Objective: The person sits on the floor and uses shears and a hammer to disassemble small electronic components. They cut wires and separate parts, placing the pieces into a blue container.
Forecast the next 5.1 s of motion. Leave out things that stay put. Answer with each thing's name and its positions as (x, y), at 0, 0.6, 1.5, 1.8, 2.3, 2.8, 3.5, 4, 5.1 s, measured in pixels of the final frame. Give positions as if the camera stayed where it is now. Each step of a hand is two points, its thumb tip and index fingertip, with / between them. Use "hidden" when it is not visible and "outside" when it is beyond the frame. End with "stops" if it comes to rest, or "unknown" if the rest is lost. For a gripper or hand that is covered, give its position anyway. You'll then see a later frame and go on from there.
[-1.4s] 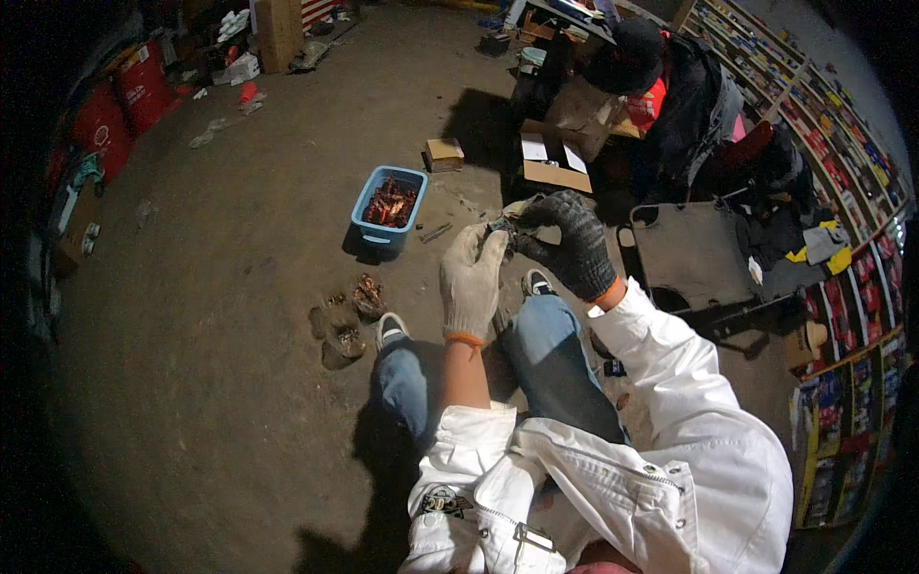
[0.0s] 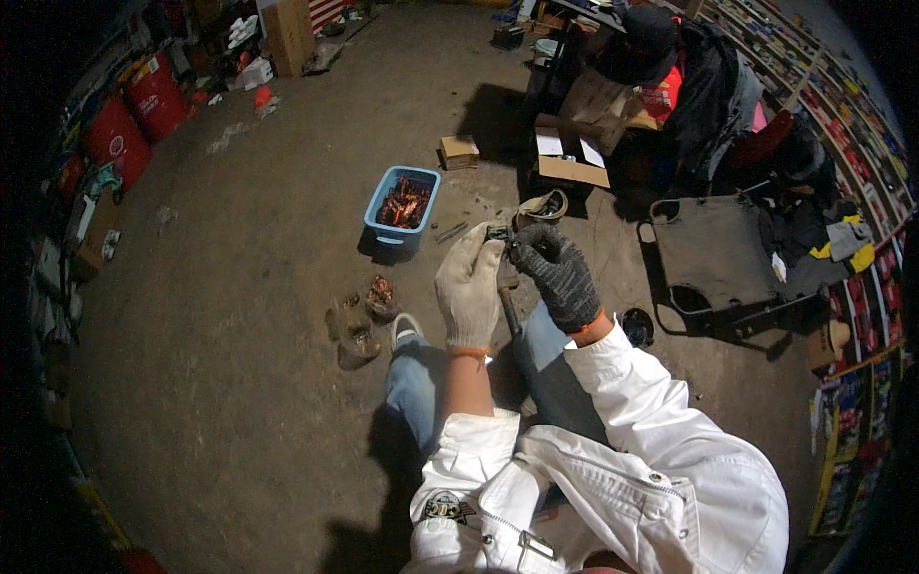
small dark electronic component: (498, 234) (477, 235) (476, 228) (495, 233) (495, 233) (492, 233) (495, 229) (505, 231) (502, 235)
left hand: (491, 243)/(489, 226) (474, 242)/(472, 233) (472, 239)/(468, 226) (490, 238)/(483, 224) (490, 241)/(484, 222) (485, 244)/(475, 226) (490, 241)/(482, 229) (497, 243)/(492, 229) (500, 245)/(493, 237)
right hand: (517, 255)/(514, 248) (511, 263)/(504, 239) (504, 285)/(500, 264) (516, 247)/(521, 229) (515, 246)/(512, 240) (508, 248)/(514, 237) (513, 249)/(516, 237) (512, 253)/(506, 255) (524, 254)/(525, 243)

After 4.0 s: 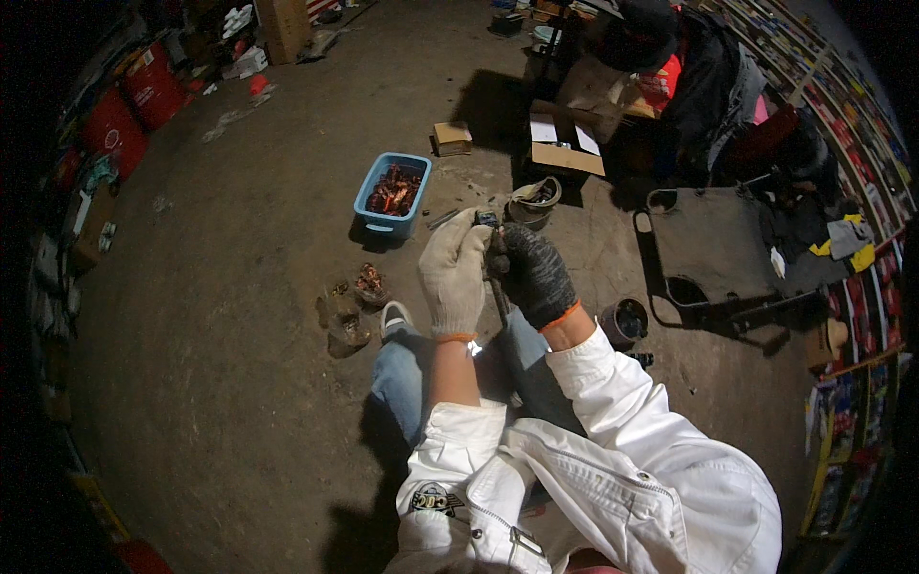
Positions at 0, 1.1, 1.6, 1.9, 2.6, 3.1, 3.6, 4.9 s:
left hand: (479, 230)/(475, 216) (482, 232)/(475, 225) (491, 235)/(482, 224) (492, 234)/(483, 218) (488, 232)/(488, 214) (496, 234)/(501, 214) (491, 234)/(488, 222) (499, 237)/(492, 223)
right hand: (494, 241)/(488, 243) (507, 242)/(508, 230) (509, 242)/(508, 237) (509, 244)/(507, 246) (529, 236)/(505, 241) (507, 282)/(503, 260) (510, 248)/(509, 242) (517, 243)/(522, 240)

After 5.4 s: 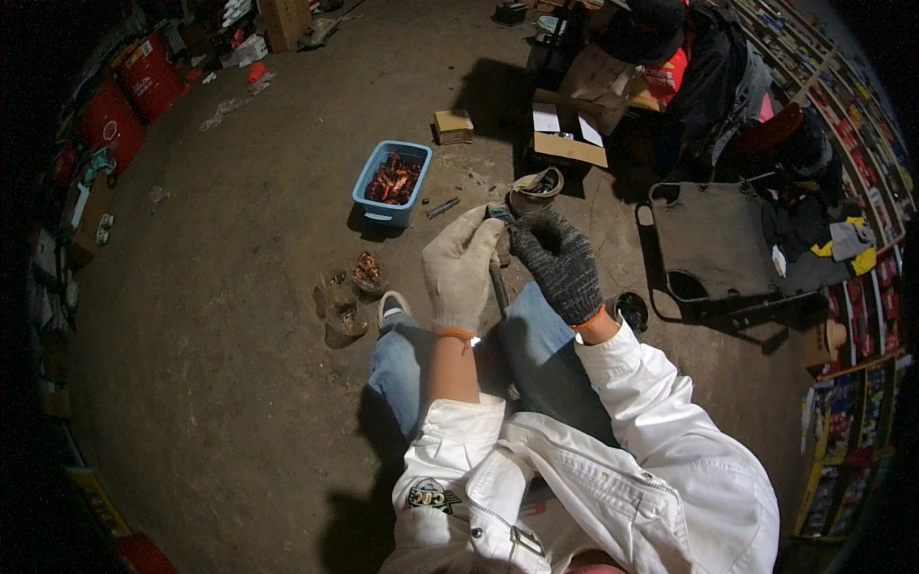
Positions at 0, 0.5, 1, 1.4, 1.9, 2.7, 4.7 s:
small dark electronic component: (498, 212) (476, 209) (470, 208) (469, 208) (478, 212) (489, 211) (503, 216)
left hand: (494, 223)/(489, 209) (474, 214)/(470, 201) (466, 212)/(463, 201) (465, 213)/(462, 202) (469, 215)/(481, 207) (478, 214)/(485, 203) (499, 226)/(495, 209)
right hand: (516, 240)/(514, 228) (537, 228)/(512, 214) (549, 220)/(515, 207) (553, 219)/(515, 208) (583, 206)/(526, 196) (572, 208)/(516, 198) (509, 252)/(498, 239)

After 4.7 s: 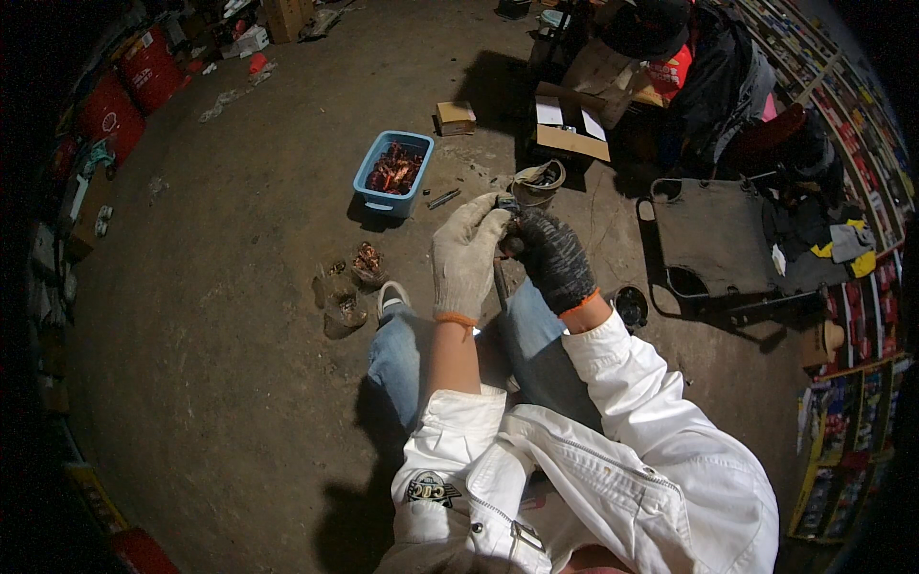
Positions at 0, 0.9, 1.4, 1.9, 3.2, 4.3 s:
small dark electronic component: (507, 205) (498, 202) (501, 202) (500, 202) (491, 201) (392, 212)
left hand: (504, 214)/(500, 198) (494, 210)/(490, 197) (497, 213)/(491, 200) (498, 208)/(494, 192) (485, 207)/(479, 192) (386, 231)/(385, 218)
right hand: (513, 242)/(502, 228) (511, 245)/(509, 234) (519, 223)/(524, 210) (504, 250)/(499, 237) (533, 229)/(522, 225) (511, 230)/(506, 228)

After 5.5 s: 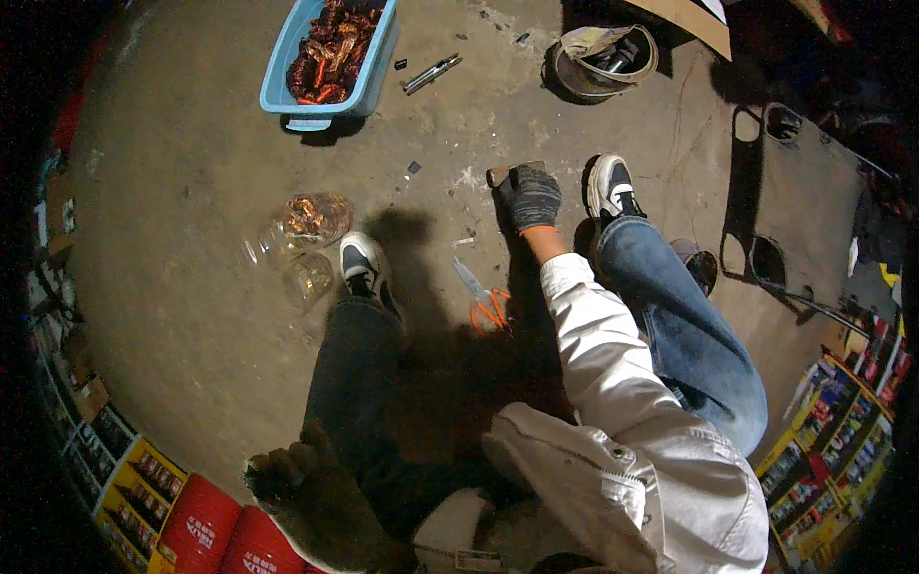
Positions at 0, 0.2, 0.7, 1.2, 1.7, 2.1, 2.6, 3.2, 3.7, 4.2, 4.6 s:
small dark electronic component: (256, 475) (258, 481) (262, 488) (324, 479) outside outside outside (572, 552) (438, 504) (442, 493) (378, 530)
left hand: (257, 472)/(241, 431) (278, 508)/(253, 469) (292, 480)/(262, 454) (350, 491)/(340, 464) outside outside outside (542, 565)/(559, 520) (429, 524)/(445, 473) (433, 511)/(437, 455) (368, 547)/(398, 515)
right hand: (520, 175)/(530, 175) (516, 179)/(527, 177) (518, 182)/(527, 176) (573, 239)/(560, 245) outside/(577, 532) outside/(590, 567) outside/(578, 560) (600, 434)/(554, 418) (313, 265)/(321, 253) (303, 271)/(310, 264) (392, 337)/(378, 299)

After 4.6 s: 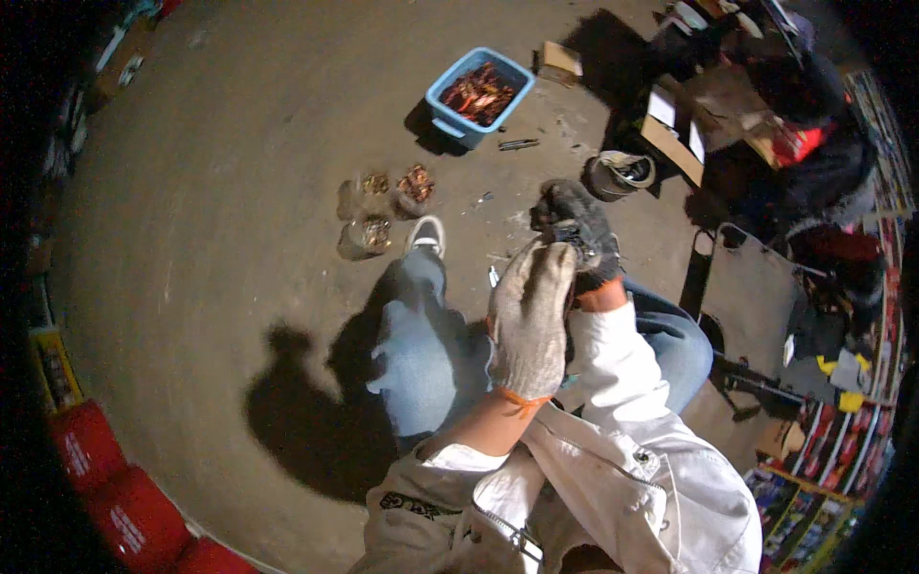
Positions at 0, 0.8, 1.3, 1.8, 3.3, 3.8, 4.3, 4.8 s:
small dark electronic component: (570, 241) (620, 295) (614, 285) (576, 259) (488, 210) (544, 226) (536, 225) (520, 231)
orange-handled shears: (494, 278) (494, 278) (494, 278) (494, 278) (587, 196) (575, 239) (567, 236) (540, 242)
left hand: (561, 251)/(573, 246) (611, 301)/(618, 273) (607, 298)/(604, 267) (565, 279)/(565, 258) (473, 225)/(484, 208) (540, 254)/(528, 220) (528, 250)/(521, 218) (523, 251)/(515, 228)
right hand: (547, 207)/(537, 195) (623, 314)/(643, 288) (617, 307)/(629, 283) (630, 289)/(629, 266) (545, 207)/(557, 195) (570, 269)/(604, 216) (567, 263)/(603, 214) (546, 280)/(569, 234)

